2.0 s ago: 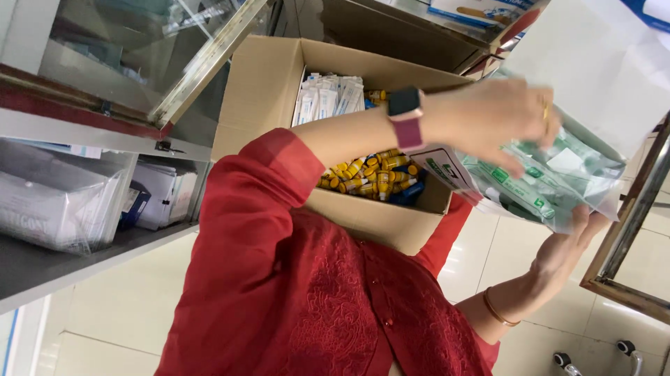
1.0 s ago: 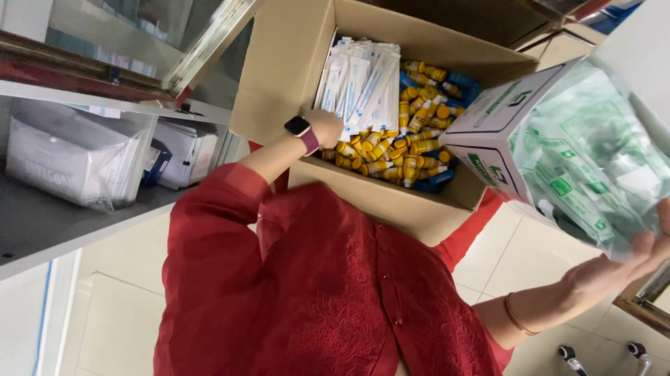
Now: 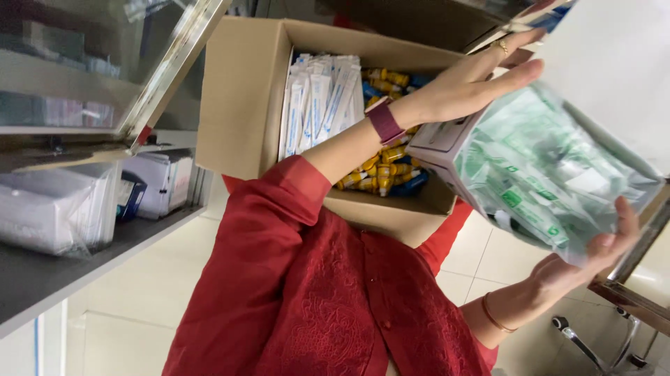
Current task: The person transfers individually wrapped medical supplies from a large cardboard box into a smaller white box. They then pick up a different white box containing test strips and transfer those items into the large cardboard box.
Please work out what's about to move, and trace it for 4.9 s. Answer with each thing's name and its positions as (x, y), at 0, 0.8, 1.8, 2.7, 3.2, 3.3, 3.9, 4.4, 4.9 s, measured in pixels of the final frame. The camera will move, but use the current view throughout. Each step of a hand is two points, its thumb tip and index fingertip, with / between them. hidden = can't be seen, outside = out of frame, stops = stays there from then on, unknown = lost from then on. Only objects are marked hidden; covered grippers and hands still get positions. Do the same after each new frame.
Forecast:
white MPV syringe box: (539, 162) (546, 158) outside outside hidden hidden hidden hidden hidden
blue and white tongue depressor box: outside outside outside outside outside outside outside outside (460, 176)
left hand: (532, 76)/(541, 29) (470, 157)/(493, 135) (401, 78)/(437, 32) unknown
right hand: (609, 241)/(619, 203) (642, 246)/(654, 184) (669, 228)/outside unknown

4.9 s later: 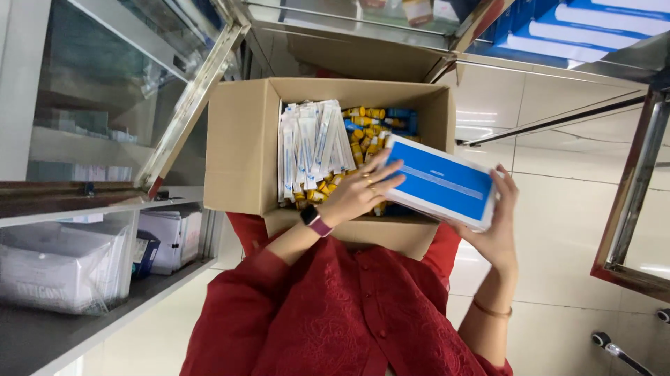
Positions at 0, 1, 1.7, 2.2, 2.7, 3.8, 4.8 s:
blue and white tongue depressor box: (440, 183) (480, 176) (464, 176) (471, 172) (472, 170) (478, 173) (190, 219)
wrapped tongue depressor packet: hidden hidden hidden hidden (309, 127) (436, 188) (269, 200)
left hand: (389, 195)/(405, 177) (425, 179)/(411, 152) (394, 151)/(386, 129) (365, 128)/(355, 130) (311, 154)/(311, 150) (425, 153)/(442, 125) (199, 214)/(171, 198)
right hand: (446, 221)/(493, 171) (483, 182)/(517, 180) (515, 212)/(533, 185) (513, 202)/(533, 178) (514, 199)/(529, 177) (511, 198)/(526, 174) (308, 126)/(291, 99)

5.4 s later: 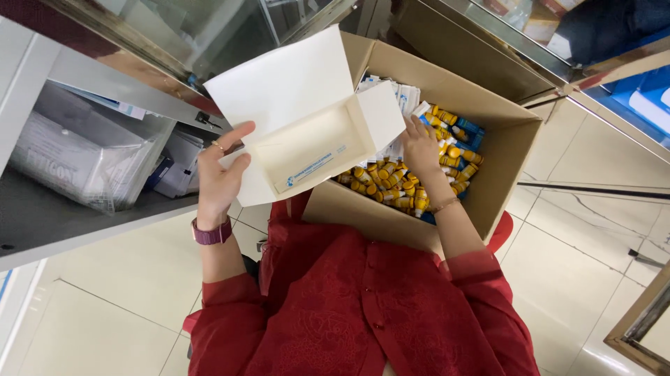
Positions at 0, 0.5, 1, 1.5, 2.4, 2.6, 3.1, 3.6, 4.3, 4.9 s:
wrapped tongue depressor packet: (418, 113) (442, 110) (307, 166) (320, 158) (306, 164) (307, 164) (315, 160) (318, 162) hidden hidden
wrapped tongue depressor packet: hidden hidden hidden (419, 121) (304, 158) (300, 149) (307, 149) (310, 150) (296, 153) hidden
bunch of wrapped tongue depressors: hidden hidden hidden hidden hidden hidden hidden (409, 105) (342, 145) (293, 146)
right hand: (408, 140)/(401, 124) (450, 128)/(449, 125) (330, 154)/(322, 157) (425, 124)/(430, 125) (340, 151)/(340, 149) (328, 137)/(326, 135) (430, 135)/(425, 137) (400, 125)/(413, 124) (365, 146)/(361, 138) (323, 135)/(311, 131)

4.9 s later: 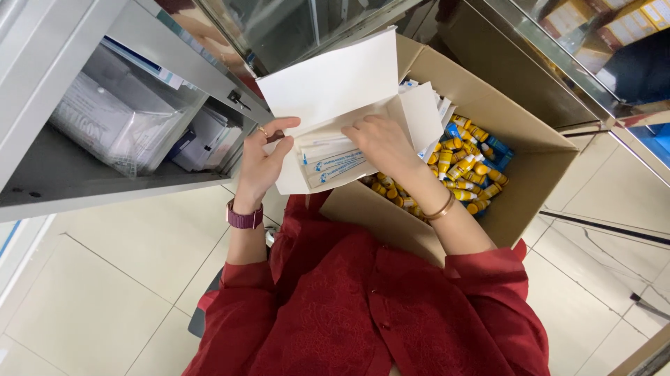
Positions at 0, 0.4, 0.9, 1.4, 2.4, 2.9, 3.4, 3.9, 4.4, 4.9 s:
bunch of wrapped tongue depressors: (330, 144) (342, 132) stops
wrapped tongue depressor packet: hidden hidden (438, 126) (430, 134) (348, 161) (348, 158) hidden hidden hidden hidden
bunch of wrapped tongue depressors: hidden hidden hidden hidden (433, 125) (479, 109) (333, 164) (349, 160) (350, 160) (344, 159)
bunch of wrapped tongue depressors: hidden hidden hidden hidden hidden hidden hidden (434, 129) (430, 128) (396, 142)
right hand: (361, 139)/(350, 132) (378, 138)/(375, 131) (431, 138)/(436, 144) (463, 140)/(456, 132) (424, 137)/(436, 137) (483, 138)/(488, 133) (366, 154)/(360, 150) (462, 113)/(462, 109) (421, 144)/(433, 137) (425, 141)/(422, 137)

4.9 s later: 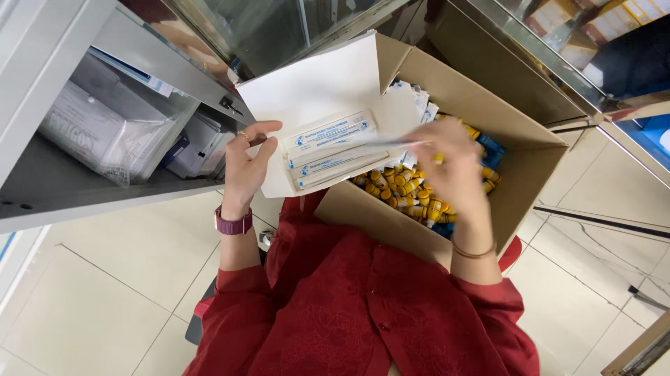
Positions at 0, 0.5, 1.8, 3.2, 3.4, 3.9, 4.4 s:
bunch of wrapped tongue depressors: (382, 144) (326, 144) (341, 144) hidden hidden hidden hidden
bunch of wrapped tongue depressors: hidden hidden (423, 127) (322, 155) (313, 144) (329, 139) (335, 140)
right hand: (410, 142)/(407, 138) (360, 149)/(347, 140) (415, 140)/(428, 140) (339, 175)/(340, 151) (334, 150)/(330, 143) (375, 151)/(372, 142) (398, 137)/(415, 135)

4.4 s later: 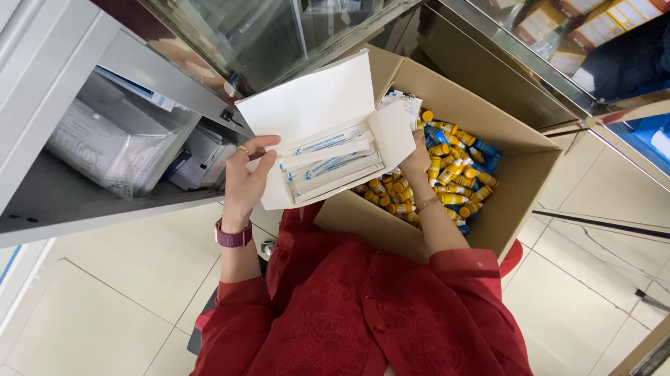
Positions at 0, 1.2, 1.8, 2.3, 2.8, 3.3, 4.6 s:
bunch of wrapped tongue depressors: (410, 117) (306, 156) (326, 152) (324, 153) hidden hidden hidden
bunch of wrapped tongue depressors: hidden hidden (412, 112) (410, 120) (354, 163) (313, 175) (329, 175)
right hand: (393, 140)/(410, 138) (330, 160)/(317, 151) (395, 134)/(408, 131) (405, 139)/(412, 136) (399, 165)/(396, 158) (329, 160)/(322, 145) (413, 154)/(407, 148)

